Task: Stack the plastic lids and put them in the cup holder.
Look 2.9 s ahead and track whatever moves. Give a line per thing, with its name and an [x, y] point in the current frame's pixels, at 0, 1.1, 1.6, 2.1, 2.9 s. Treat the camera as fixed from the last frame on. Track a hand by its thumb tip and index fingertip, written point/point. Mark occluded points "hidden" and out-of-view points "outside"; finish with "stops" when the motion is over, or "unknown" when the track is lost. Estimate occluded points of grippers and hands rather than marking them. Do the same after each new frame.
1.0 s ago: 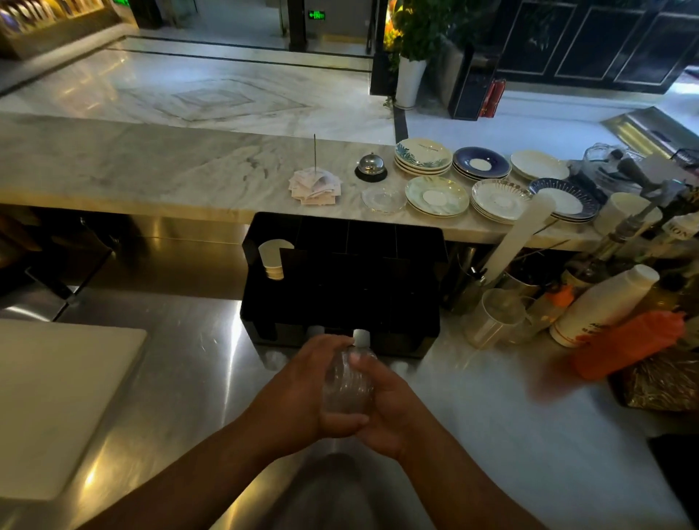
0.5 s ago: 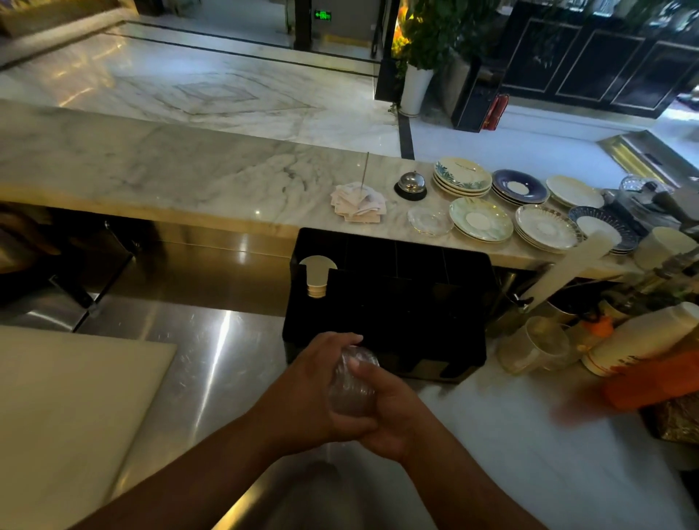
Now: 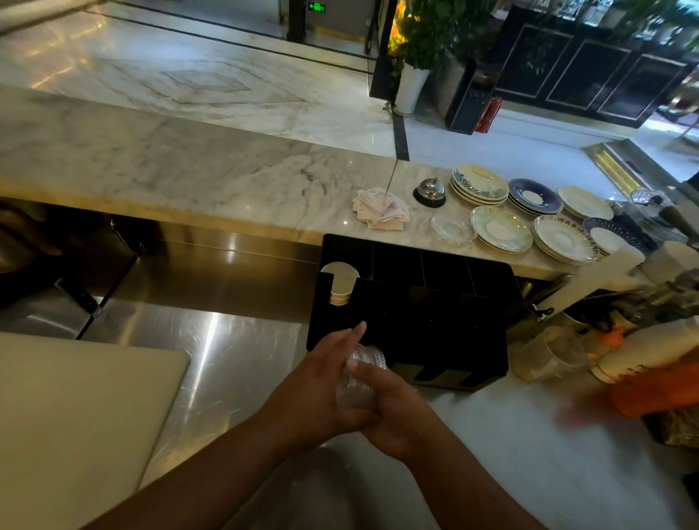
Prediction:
stack of clear plastic lids: [362, 377] [325, 331] [321, 326] [330, 347] [330, 338]
left hand: [381, 418]/[363, 320] [335, 325]/[321, 320] [332, 329]/[319, 318] [325, 335]/[315, 325] [327, 340]/[313, 321]
right hand: [344, 363]/[328, 355] [323, 356]/[322, 305] [328, 344]/[320, 305] [328, 353]/[321, 309] [332, 348]/[333, 329]

